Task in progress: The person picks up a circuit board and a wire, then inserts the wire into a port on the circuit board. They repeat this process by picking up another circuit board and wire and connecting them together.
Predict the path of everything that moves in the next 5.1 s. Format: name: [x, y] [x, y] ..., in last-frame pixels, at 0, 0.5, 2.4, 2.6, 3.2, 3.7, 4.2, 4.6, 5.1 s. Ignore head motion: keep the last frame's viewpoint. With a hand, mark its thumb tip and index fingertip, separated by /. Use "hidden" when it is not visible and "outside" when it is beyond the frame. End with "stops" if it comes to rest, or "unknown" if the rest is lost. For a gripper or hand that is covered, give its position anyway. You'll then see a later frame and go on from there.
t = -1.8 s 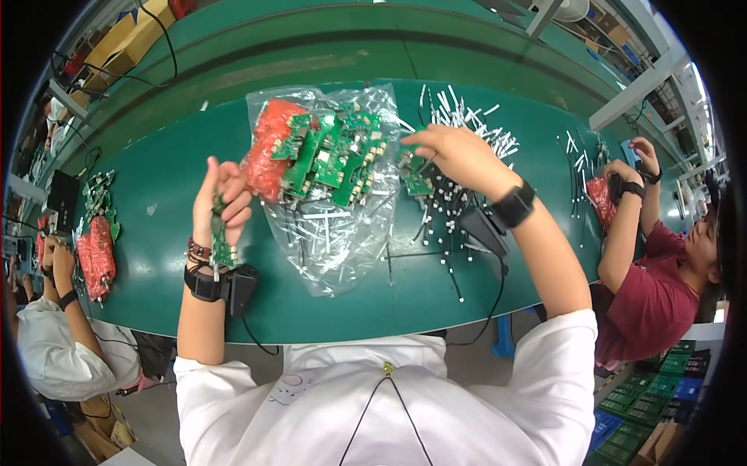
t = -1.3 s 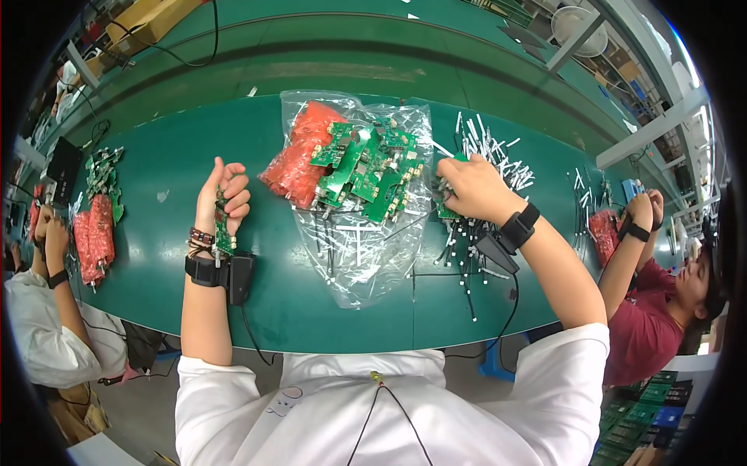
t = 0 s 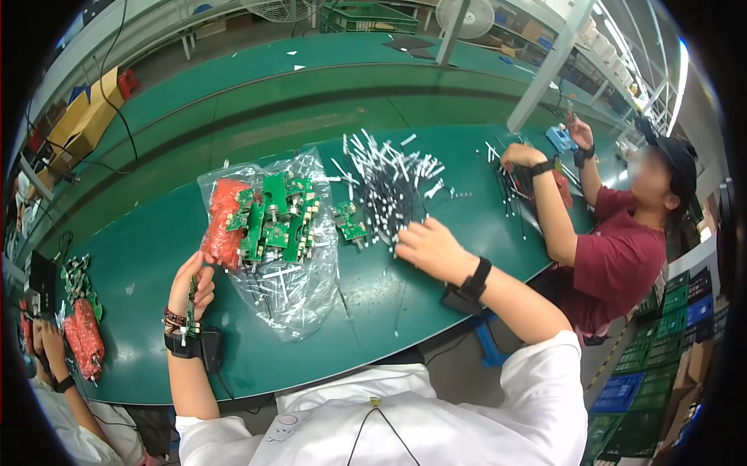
green circuit board: [191, 303] [201, 301] [279, 283] [284, 286] [293, 304] [265, 283] [285, 300] [303, 320] [300, 300]
black wire with white label: hidden [421, 246] [404, 266] [382, 266] [339, 262] [328, 288] [309, 326] [320, 340] [348, 246]
left hand: [195, 252]/[207, 261] [201, 250]/[219, 261] [208, 282]/[261, 251] [300, 292]/[292, 261] [288, 308]/[295, 283] [291, 282]/[282, 265] [303, 301]/[311, 298] [320, 331]/[323, 308] [286, 310]/[291, 278]
right hand: [408, 255]/[401, 252] [404, 205]/[389, 195] [305, 281]/[313, 270] [313, 285]/[320, 278] [334, 235]/[314, 257] [313, 302]/[320, 336] [325, 281]/[315, 266] [333, 273]/[316, 268] [312, 279]/[313, 272]

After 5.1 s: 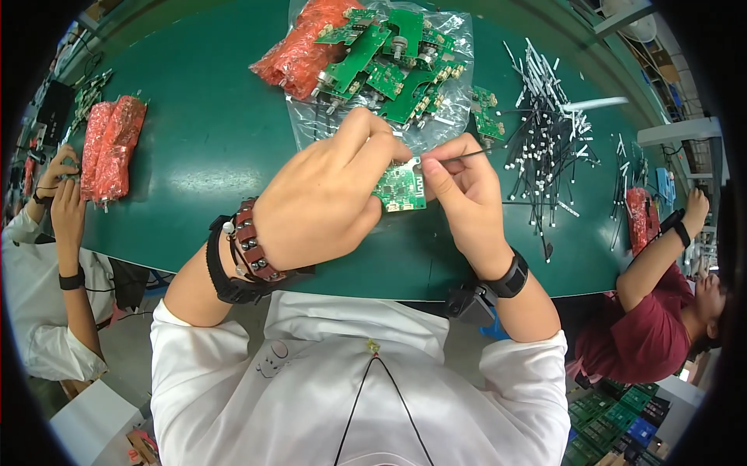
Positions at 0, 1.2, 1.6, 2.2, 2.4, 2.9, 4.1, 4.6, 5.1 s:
green circuit board: [394, 186] [347, 149] [346, 138] [418, 149] [425, 132] [418, 132] [427, 143] [413, 143] [422, 160]
black wire with white label: [490, 148] [520, 159] [500, 150] [548, 160] [543, 157] [525, 164] [536, 220] [547, 137] [539, 212]
left hand: [363, 190]/[399, 149] [353, 146]/[373, 120] [355, 127]/[372, 101] [438, 147]/[437, 118] [442, 128]/[444, 105] [445, 143]/[443, 108] [460, 167]/[453, 128] [438, 144]/[439, 121] [456, 181]/[453, 127]
right hand: [424, 164]/[430, 155] [471, 149]/[456, 151] [455, 146]/[444, 135] [475, 171]/[482, 165] [473, 164]/[482, 161] [460, 168]/[467, 160] [469, 171]/[480, 163] [503, 144]/[507, 137] [475, 180]/[484, 169]

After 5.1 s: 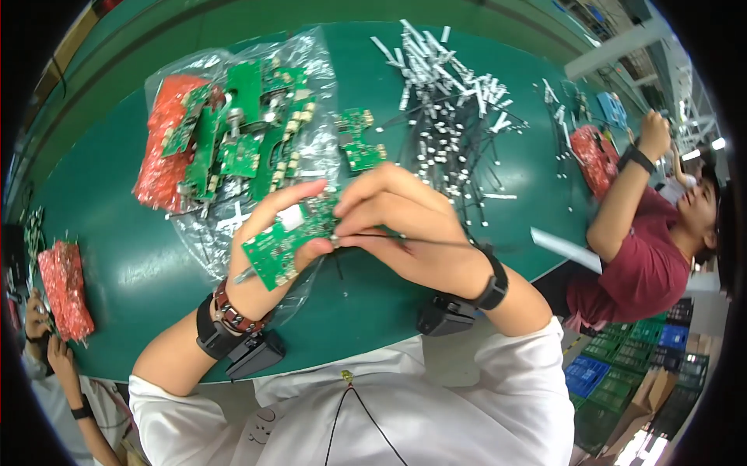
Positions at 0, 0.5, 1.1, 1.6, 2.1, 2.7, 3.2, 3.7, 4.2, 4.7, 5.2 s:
green circuit board: [292, 236] [287, 239] [292, 248] [306, 245] [358, 252] [282, 293] [295, 293] [333, 243] [360, 196] [473, 121] [467, 104]
black wire with white label: [438, 242] [347, 222] [344, 263] [415, 267] [510, 269] [372, 269] [255, 264] [299, 206] [446, 79] [484, 54] [510, 81]
green circuit board: [203, 151] [203, 151] [203, 151] [203, 151] [203, 151] [203, 151] [203, 151] [203, 151] [203, 151] [203, 151] [181, 149]
pile of black wires with white labels: [449, 116] [449, 116] [449, 116] [449, 116] [449, 116] [449, 116] [449, 116] [381, 115] [375, 114] stops
left hand: [334, 244]/[316, 183] [337, 254]/[335, 189] [343, 272]/[347, 215] [349, 259]/[346, 198] [333, 254]/[336, 204] [299, 283]/[299, 237] [295, 287]/[302, 244] [325, 237]/[326, 173] [359, 204]/[346, 116] [225, 139]/[209, 102] [187, 117]/[171, 113]
right hand: [354, 234]/[354, 225] [365, 243]/[368, 232] [379, 263]/[373, 251] [370, 249]/[364, 233] [392, 243]/[389, 216] [306, 275]/[301, 237] [487, 92]/[492, 82] [408, 70]/[418, 61] [368, 135]/[357, 115] [479, 92]/[467, 79] [473, 78]/[464, 76]

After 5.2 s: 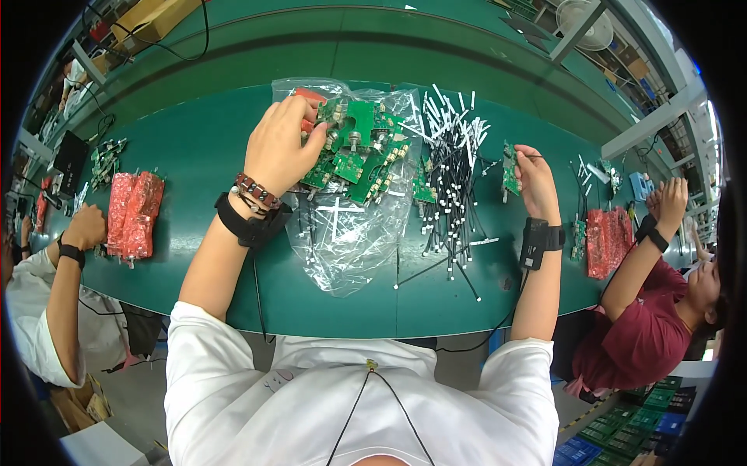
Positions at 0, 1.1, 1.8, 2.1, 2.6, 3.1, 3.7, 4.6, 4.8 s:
black wire with white label: [544, 156] [529, 143] stops
green circuit board: [317, 146] [321, 245] [359, 269] [355, 273] [361, 268] [352, 273] [341, 267] [362, 232] [330, 209]
black wire with white label: [432, 266] [430, 267] [435, 208] [429, 208] [454, 192] [432, 229] [432, 204] [461, 255] [482, 202]
left hand: [321, 125]/[310, 118] [321, 215]/[351, 214] [374, 261]/[376, 248] [380, 273]/[381, 250] [389, 279]/[394, 269] [378, 282]/[382, 275] [373, 261]/[378, 254] [380, 229]/[385, 194] [344, 202]/[364, 194]
right hand: [521, 151]/[515, 148] [437, 267]/[438, 258] [455, 186]/[440, 187] [440, 196]/[425, 195] [466, 184]/[455, 171] [448, 179]/[441, 158] [444, 186]/[443, 180] [403, 217]/[402, 216] [438, 199]/[424, 209]

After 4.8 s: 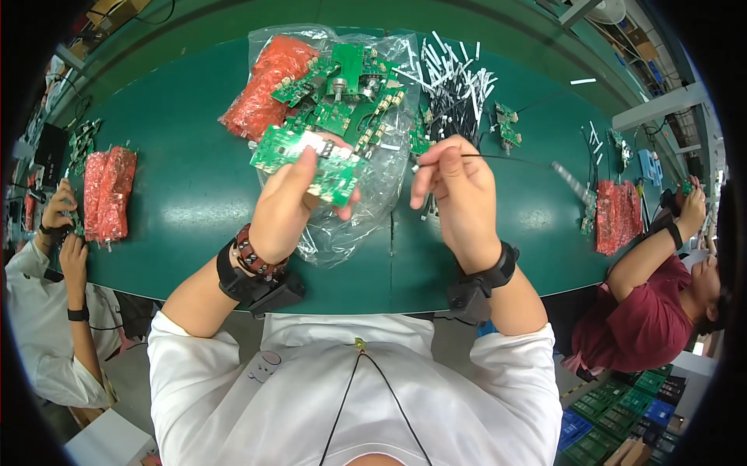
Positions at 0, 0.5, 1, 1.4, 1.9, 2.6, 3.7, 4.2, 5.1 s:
green circuit board: [308, 164] [326, 183] [328, 183] [325, 178] [327, 177] [325, 176] [319, 177] [319, 193] [328, 194]
black wire with white label: [496, 157] [472, 179] [422, 236] [473, 194] [454, 206] [450, 217] [469, 224] [452, 235] [412, 270]
left hand: [324, 154]/[351, 145] [347, 167]/[377, 177] [357, 176]/[368, 166] [353, 177]/[360, 155] [361, 185]/[359, 156] [361, 183]/[358, 155] [353, 180]/[350, 150] [358, 201]/[358, 164] [361, 198]/[360, 162]
right hand: [441, 152]/[423, 163] [401, 183]/[394, 174] [387, 197]/[377, 190] [392, 191]/[393, 182] [381, 204]/[381, 194] [382, 203]/[383, 195] [388, 215]/[393, 197] [377, 217]/[382, 204] [379, 219]/[383, 220]

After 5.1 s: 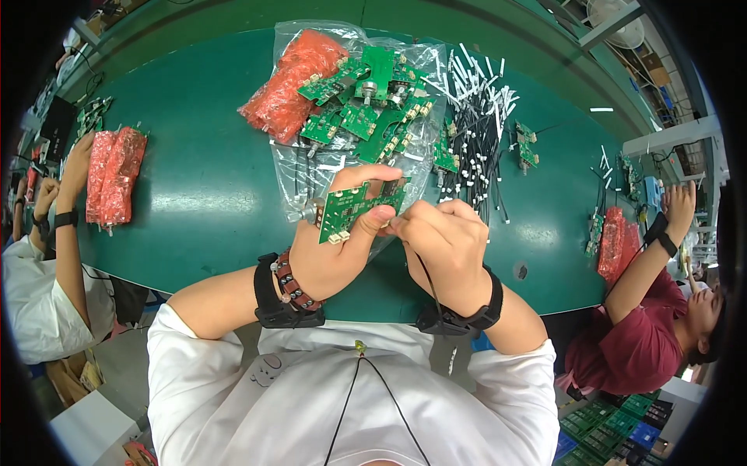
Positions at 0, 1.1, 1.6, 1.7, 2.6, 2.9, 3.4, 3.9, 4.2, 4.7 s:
green circuit board: [362, 206] [387, 110] [567, 135] [574, 162] [563, 178] stops
black wire with white label: [430, 285] [329, 68] [430, 90] [448, 96] [560, 151] stops
green circuit board: [376, 71] [376, 71] [376, 71] [376, 71] [344, 175] [370, 205] [370, 209] [358, 204] [353, 217] [321, 210]
black wire with white label: hidden hidden hidden hidden hidden hidden [502, 130] [522, 106] [583, 95] [388, 222]
left hand: [386, 211]/[388, 173] [388, 181]/[398, 179] [329, 98]/[328, 69] [330, 97]/[332, 70] [331, 185]/[340, 152] [348, 212]/[369, 179] [354, 207]/[375, 187] [356, 201]/[371, 184] [354, 209]/[370, 191] [351, 213]/[352, 184]
right hand: [400, 231]/[405, 233] [392, 132]/[377, 101] [593, 135]/[595, 127] [594, 156]/[596, 151] [502, 160]/[498, 138] [507, 140]/[502, 120] [531, 115]/[530, 110] [557, 98]/[560, 95] [516, 125]/[507, 124] [396, 252]/[387, 234]

